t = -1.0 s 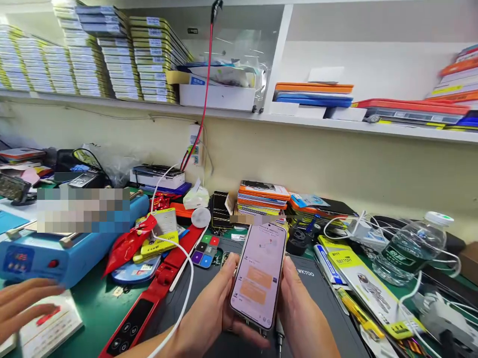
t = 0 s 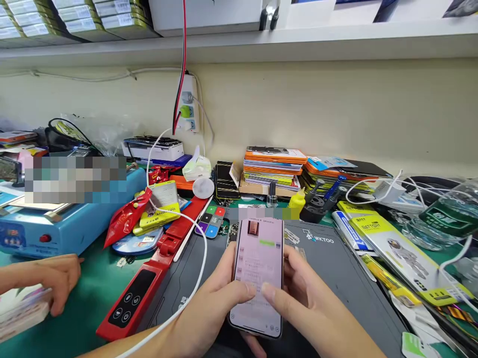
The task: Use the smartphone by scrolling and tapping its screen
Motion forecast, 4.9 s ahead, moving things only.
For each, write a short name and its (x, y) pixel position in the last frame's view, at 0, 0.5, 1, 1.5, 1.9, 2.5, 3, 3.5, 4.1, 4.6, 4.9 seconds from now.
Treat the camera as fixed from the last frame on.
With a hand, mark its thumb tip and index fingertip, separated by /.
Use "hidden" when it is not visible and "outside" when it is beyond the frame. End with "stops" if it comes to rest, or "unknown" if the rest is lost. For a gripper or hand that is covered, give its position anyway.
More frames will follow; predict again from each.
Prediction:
left hand: (258, 288)/(264, 248) (263, 286)/(266, 249) (263, 284)/(267, 250) (259, 282)/(267, 253) (250, 274)/(261, 247) (249, 269)/(258, 243) (251, 269)/(264, 249) (249, 269)/(261, 247) (250, 269)/(265, 252) (253, 273)/(262, 247) (257, 273)/(262, 249)

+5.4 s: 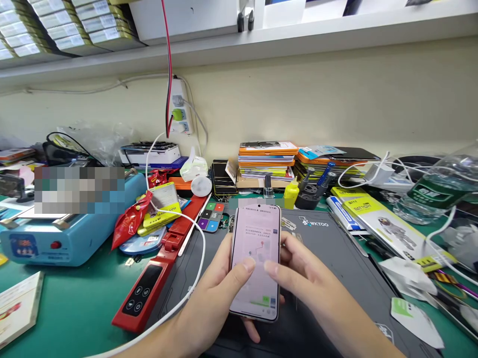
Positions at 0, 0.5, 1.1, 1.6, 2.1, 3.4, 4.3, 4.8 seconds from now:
smartphone with lit screen: (255, 261) (255, 261) (255, 261) (257, 261) (255, 260) (261, 263) (246, 251) (248, 253)
left hand: (256, 255)/(258, 234) (249, 249)/(257, 231) (249, 250)/(258, 233) (246, 248)/(260, 233) (245, 246)/(259, 231) (267, 271)/(266, 240) (232, 244)/(250, 226) (231, 241)/(249, 224)
right hand: (264, 254)/(256, 233) (263, 252)/(254, 233) (272, 239)/(256, 238) (270, 239)/(256, 234) (263, 254)/(254, 231) (280, 234)/(261, 247) (297, 259)/(263, 245) (298, 259)/(263, 248)

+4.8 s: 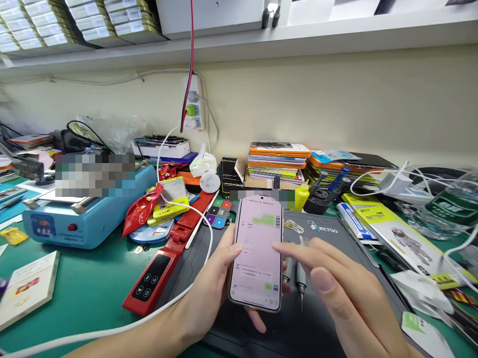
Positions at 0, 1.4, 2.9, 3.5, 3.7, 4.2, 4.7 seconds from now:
left hand: (241, 239)/(258, 224) (239, 238)/(259, 225) (239, 239)/(260, 227) (237, 240)/(253, 222) (236, 240)/(248, 217) (238, 239)/(257, 224) (238, 237)/(257, 224)
right hand: (312, 263)/(274, 249) (306, 264)/(272, 242) (305, 265)/(272, 241) (300, 269)/(268, 244) (300, 267)/(269, 238) (300, 276)/(266, 249) (299, 272)/(270, 247)

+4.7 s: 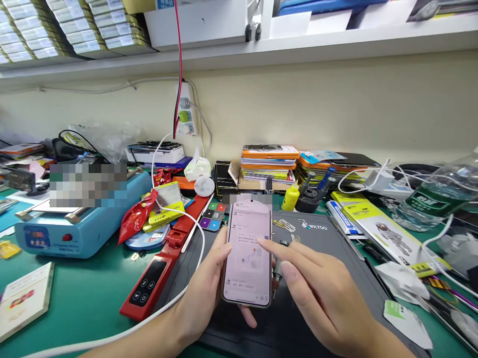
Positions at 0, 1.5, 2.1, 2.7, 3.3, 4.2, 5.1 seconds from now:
left hand: (230, 238)/(248, 225) (231, 238)/(250, 227) (229, 239)/(247, 225) (241, 270)/(250, 228) (249, 281)/(260, 233) (240, 261)/(254, 228) (267, 283)/(255, 234)
right hand: (286, 268)/(260, 246) (291, 253)/(265, 231) (286, 277)/(258, 260) (283, 282)/(254, 265) (291, 266)/(264, 252) (293, 276)/(265, 261) (314, 258)/(285, 264)

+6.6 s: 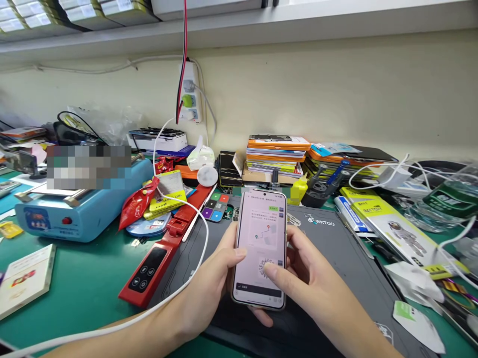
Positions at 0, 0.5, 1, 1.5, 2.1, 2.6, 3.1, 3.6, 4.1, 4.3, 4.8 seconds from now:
smartphone with lit screen: (260, 248) (261, 249) (262, 251) (265, 251) (264, 256) (271, 254) (260, 248) (265, 249) (263, 252) (264, 248) (264, 248)
left hand: (248, 245)/(264, 220) (264, 259)/(265, 225) (271, 276)/(270, 230) (264, 294)/(275, 232) (255, 292)/(268, 229) (253, 276)/(274, 230) (243, 228)/(269, 222) (249, 256)/(271, 224) (248, 238)/(271, 225) (249, 252)/(271, 224) (242, 278)/(267, 223)
right hand: (264, 254)/(262, 233) (272, 249)/(264, 231) (272, 247)/(265, 230) (269, 245)/(264, 233) (283, 239)/(271, 227) (284, 248)/(273, 225) (280, 248)/(270, 220) (282, 241)/(269, 218) (275, 238)/(267, 222) (276, 244)/(268, 219) (264, 253)/(266, 222)

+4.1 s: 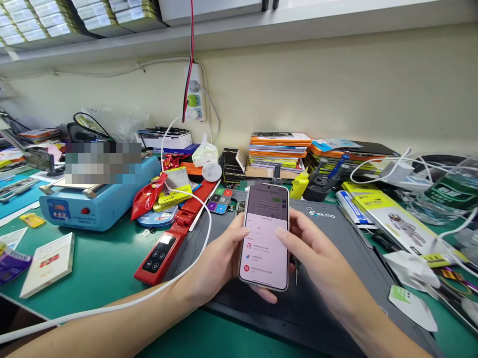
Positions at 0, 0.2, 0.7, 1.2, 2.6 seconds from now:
left hand: (252, 223)/(273, 212) (252, 234)/(273, 210) (246, 257)/(270, 210) (250, 256)/(272, 212) (255, 261)/(268, 213)
right hand: (277, 223)/(270, 210) (278, 228)/(271, 207) (267, 236)/(269, 210) (267, 234)/(269, 211) (264, 240)/(266, 214)

